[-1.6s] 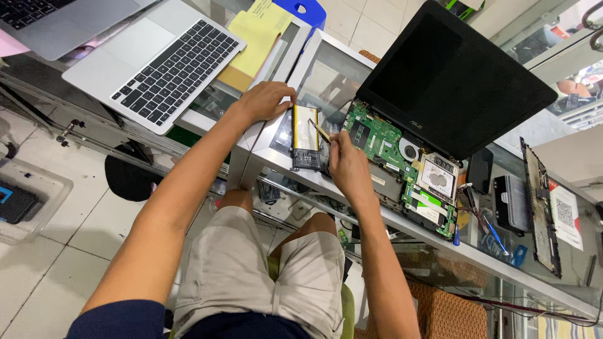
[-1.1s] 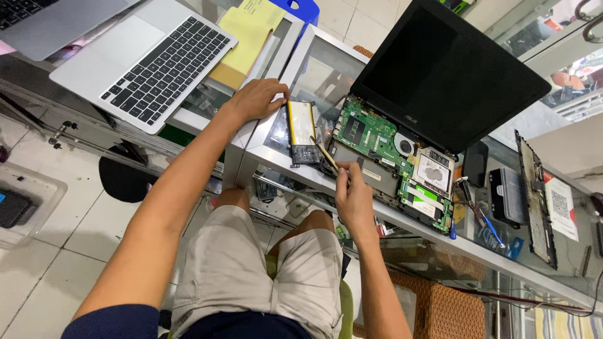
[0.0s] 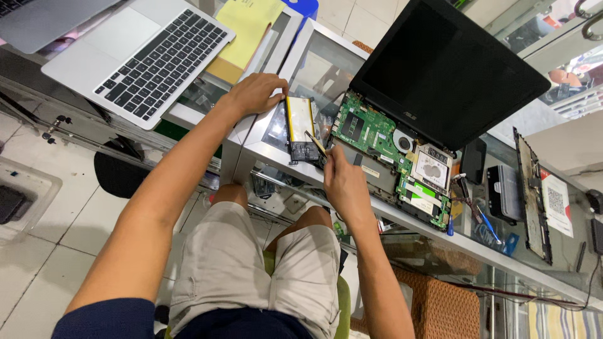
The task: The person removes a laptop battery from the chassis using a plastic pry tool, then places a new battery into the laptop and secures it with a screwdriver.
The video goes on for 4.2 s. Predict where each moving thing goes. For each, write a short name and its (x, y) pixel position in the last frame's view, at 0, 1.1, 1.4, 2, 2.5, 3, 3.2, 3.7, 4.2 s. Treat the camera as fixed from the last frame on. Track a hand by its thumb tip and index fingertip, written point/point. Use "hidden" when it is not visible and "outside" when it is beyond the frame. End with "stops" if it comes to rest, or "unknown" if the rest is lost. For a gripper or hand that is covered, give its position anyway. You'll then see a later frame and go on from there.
wooden-handled blade tool: (318, 145) (314, 156) (313, 155) (317, 124) (315, 123) (313, 121) (314, 121) (313, 124) (316, 129)
right hand: (331, 159)/(325, 157) (319, 187)/(317, 171) (317, 185)/(315, 171) (333, 141)/(328, 135) (332, 139)/(326, 134) (326, 133)/(320, 130) (330, 137)/(323, 135) (328, 138)/(321, 137) (334, 144)/(326, 143)

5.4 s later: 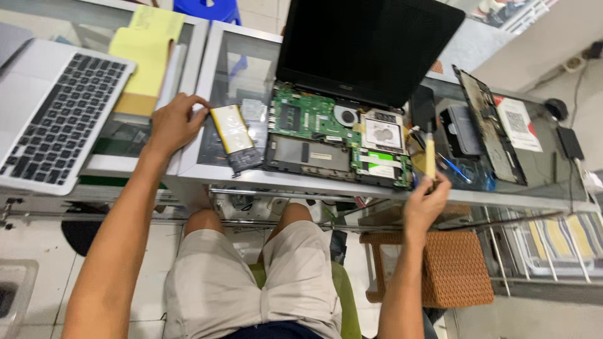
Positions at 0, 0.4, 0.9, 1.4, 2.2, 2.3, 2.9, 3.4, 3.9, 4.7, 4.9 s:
yellow-edged laptop battery: (235, 137) (235, 137) (235, 137) (234, 137) (218, 138) (219, 140) (215, 139) (215, 139) (215, 139) (215, 139) (222, 139)
wooden-handled blade tool: (430, 156) (437, 166) stops
blue plastic pry tool: (454, 169) (454, 169) (456, 166) (466, 154) (254, 163) (241, 163) (221, 150) (241, 149) (239, 143) (228, 146) (346, 151)
left hand: (207, 112)/(206, 108) (207, 109)/(210, 107) (206, 109)/(210, 106) (208, 111)/(208, 108) (179, 153)/(175, 152) (183, 157)/(177, 156) (187, 158)/(179, 161) (184, 160)/(177, 161) (183, 160)/(177, 162) (183, 160)/(178, 162) (188, 160)/(181, 161)
right hand: (429, 179)/(435, 174) (454, 179)/(452, 176) (462, 169)/(464, 161) (468, 161)/(471, 158) (261, 177)/(262, 171) (248, 174)/(249, 172) (225, 159)/(227, 164) (242, 162)/(243, 166) (240, 159)/(241, 153) (233, 158)/(233, 158) (351, 166)/(352, 161)

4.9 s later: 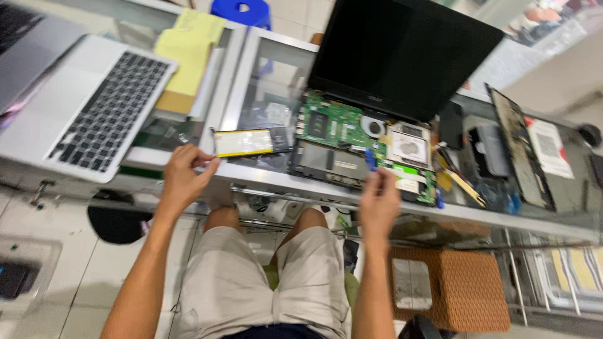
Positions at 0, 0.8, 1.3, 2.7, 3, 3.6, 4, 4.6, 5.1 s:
yellow-edged laptop battery: (252, 142) (267, 141) (285, 146) (253, 142) (249, 139) (245, 139) (240, 144) stops
wooden-handled blade tool: (465, 187) (462, 180) (480, 168) (306, 133) (379, 153) (286, 131) (252, 119) (255, 112) (246, 121)
blue plastic pry tool: (371, 161) (451, 190) stops
left hand: (217, 161)/(210, 162) (236, 164)/(230, 155) (373, 183)/(380, 172) (227, 172)/(214, 128) (227, 173)/(214, 130) (247, 179)/(223, 147) (245, 180)/(220, 154) (243, 175)/(218, 151) (245, 174)/(218, 150)
right hand: (375, 176)/(376, 172) (469, 187)/(473, 183) (478, 178)/(479, 179) (313, 131)/(298, 121) (363, 159)/(373, 158) (295, 141)/(291, 138) (262, 124)/(264, 121) (263, 119)/(266, 118) (256, 127)/(258, 129)

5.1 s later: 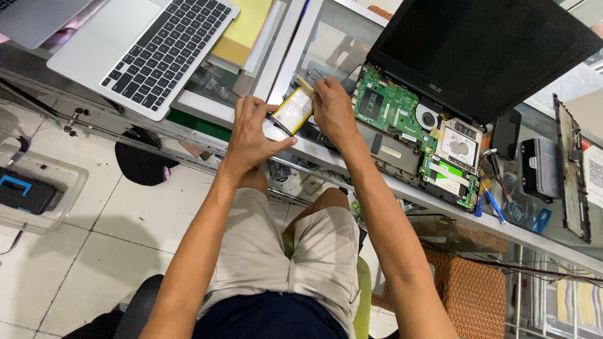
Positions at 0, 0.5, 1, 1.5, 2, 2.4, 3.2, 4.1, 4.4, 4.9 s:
wooden-handled blade tool: (305, 86) (307, 85) (306, 88) (290, 102) (308, 85) (309, 76) (312, 73) (303, 81) (303, 86) (309, 75)
right hand: (314, 94)/(316, 96) (313, 97)/(317, 96) (315, 97)/(317, 97) (299, 110)/(300, 111) (316, 96)/(319, 95) (316, 86)/(320, 85) (321, 82)/(324, 82) (311, 92)/(316, 93) (309, 95)/(315, 96) (317, 87)/(321, 87)

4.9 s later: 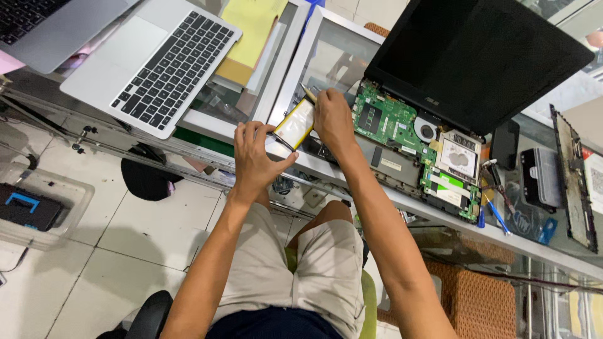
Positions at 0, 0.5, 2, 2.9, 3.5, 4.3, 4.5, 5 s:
yellow-edged laptop battery: (299, 120) (295, 123) (334, 173) (342, 183) (337, 191) (326, 189) (325, 201) (326, 205)
wooden-handled blade tool: (309, 93) (299, 109) (369, 164) (374, 174) (371, 180) (357, 181) (366, 190) (372, 198)
left hand: (296, 154)/(274, 130) (296, 154)/(274, 131) (328, 155)/(329, 146) (344, 177)/(338, 167) (342, 184)/(334, 187) (331, 177)/(330, 171) (325, 173)/(333, 170) (323, 177)/(333, 172)
right hand: (317, 105)/(321, 105) (308, 119)/(308, 118) (348, 167)/(344, 172) (353, 174)/(353, 173) (347, 182)/(345, 178) (340, 188)/(340, 189) (348, 194)/(344, 184) (344, 204)/(345, 187)

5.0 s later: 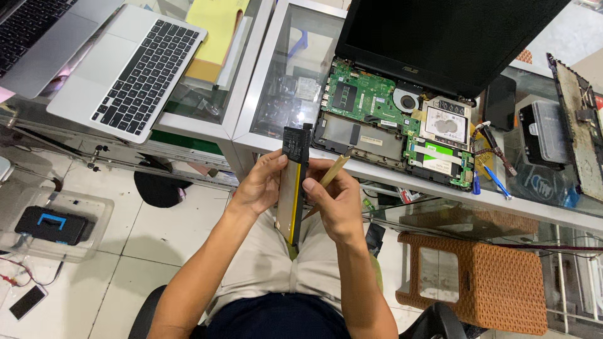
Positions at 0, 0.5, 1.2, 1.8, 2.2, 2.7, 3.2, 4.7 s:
yellow-edged laptop battery: (293, 184) (288, 192) (292, 181) (296, 175) (286, 176) (284, 171) (294, 178) (280, 114)
wooden-handled blade tool: (334, 170) (328, 176) (341, 164) (334, 166) (326, 147) (345, 143) (360, 153) (318, 92)
left hand: (288, 157)/(300, 151) (289, 163)/(302, 166) (296, 154)/(312, 155) (293, 149)/(299, 136) (297, 159)/(309, 160) (290, 159)/(305, 159) (300, 153)/(319, 163) (273, 100)/(267, 96)
right hand: (305, 179)/(306, 163) (303, 175)/(307, 162) (313, 151)/(313, 147) (312, 148)/(312, 144) (313, 150)/(313, 149) (316, 141)/(319, 134) (326, 149)/(337, 128) (308, 100)/(308, 100)

